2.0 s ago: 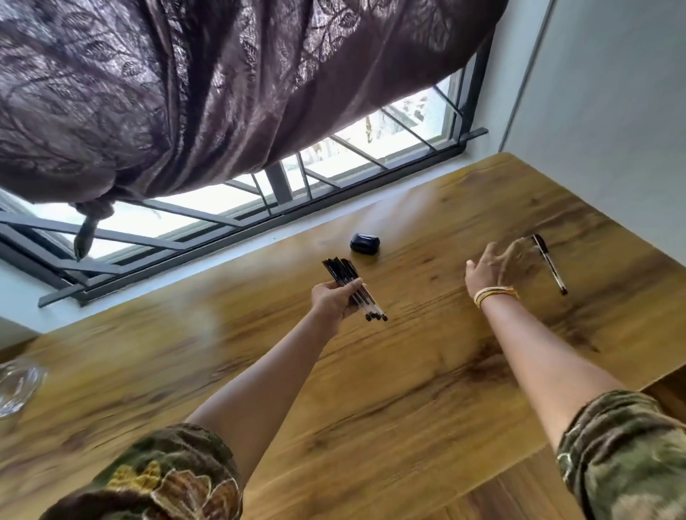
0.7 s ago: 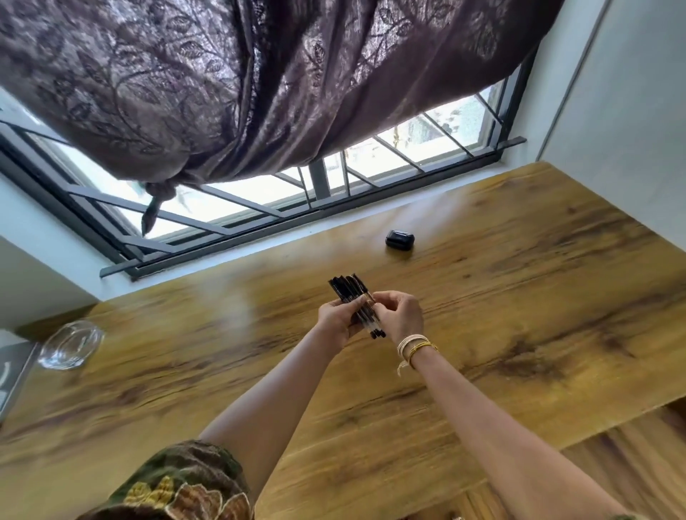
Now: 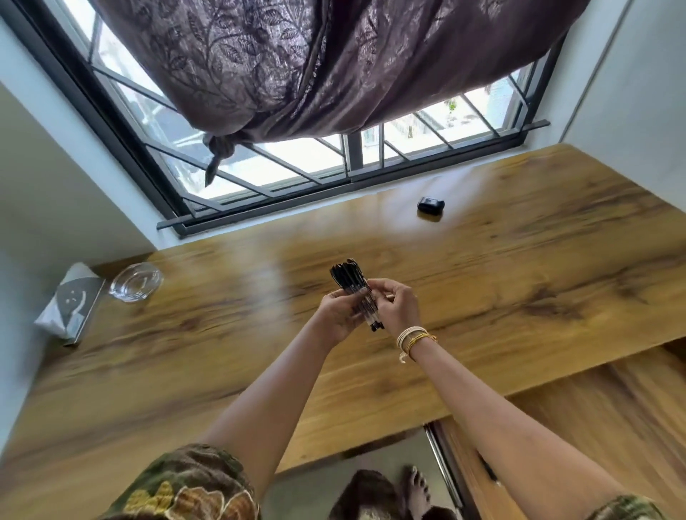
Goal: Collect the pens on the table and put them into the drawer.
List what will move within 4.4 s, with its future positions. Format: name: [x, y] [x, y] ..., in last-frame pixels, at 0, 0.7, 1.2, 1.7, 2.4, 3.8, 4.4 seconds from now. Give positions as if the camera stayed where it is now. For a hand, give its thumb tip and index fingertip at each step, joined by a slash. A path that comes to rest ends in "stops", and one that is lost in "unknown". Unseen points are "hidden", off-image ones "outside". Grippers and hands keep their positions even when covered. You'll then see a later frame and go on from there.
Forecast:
bunch of black pens: [358, 294] [380, 372] [523, 491] outside outside outside outside
left hand: [366, 295]/[368, 292] [394, 371]/[395, 370] [541, 493]/[515, 474] outside outside [509, 505]/[487, 466] [349, 402]/[335, 375]
right hand: [376, 294]/[369, 284] [401, 377]/[398, 368] [554, 515]/[549, 492] outside outside [533, 497]/[529, 491] [395, 400]/[394, 393]

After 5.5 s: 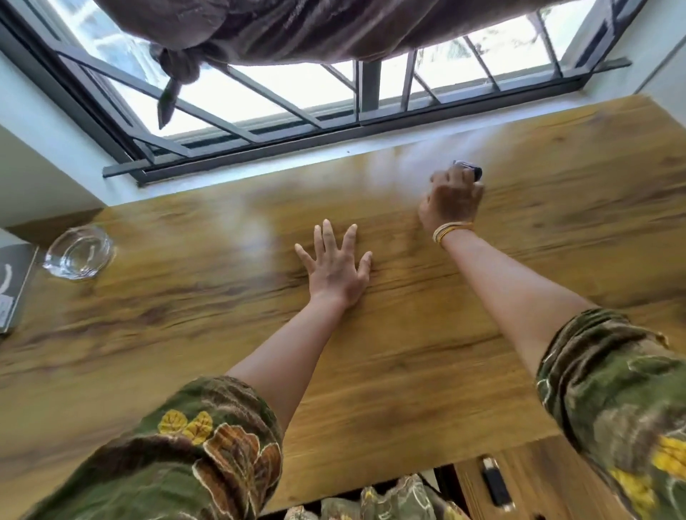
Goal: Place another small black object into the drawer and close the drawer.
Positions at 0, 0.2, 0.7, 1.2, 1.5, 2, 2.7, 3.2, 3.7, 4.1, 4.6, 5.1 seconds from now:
black earbud case: [468, 170] [462, 164] [417, 199] [393, 276] [399, 371] [513, 514] outside outside outside stops
left hand: [368, 253]/[352, 226] [366, 251]/[352, 226] [364, 255]/[353, 234] [347, 362]/[342, 337] [355, 449]/[350, 411] outside/[398, 485] outside outside outside outside outside outside
right hand: [430, 200]/[441, 184] [428, 182]/[448, 168] [401, 201]/[422, 190] [383, 283]/[394, 266] [391, 375]/[398, 365] [510, 518]/[515, 511] outside outside outside outside outside outside

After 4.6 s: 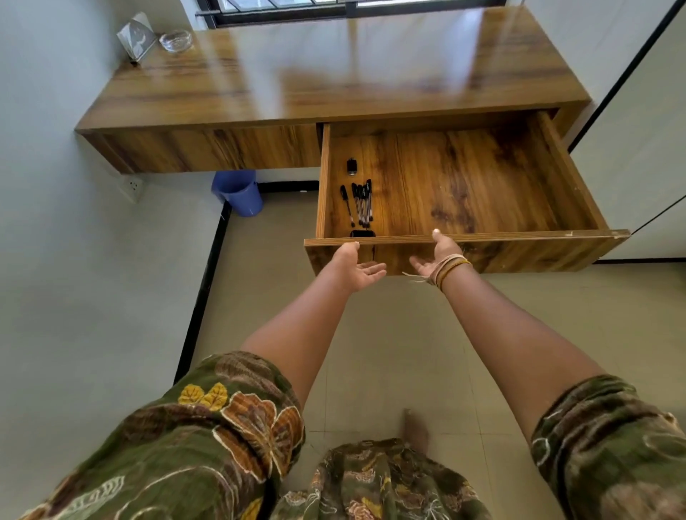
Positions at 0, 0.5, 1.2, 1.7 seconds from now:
wooden drawer: [450, 191] [450, 191] [442, 150] [441, 146]
left hand: [362, 246]/[361, 258] [380, 221]/[380, 228] [376, 141]/[373, 150] [366, 106]/[358, 133]
right hand: [430, 231]/[431, 244] [418, 218]/[420, 221] [412, 133]/[416, 151] [414, 110]/[417, 132]

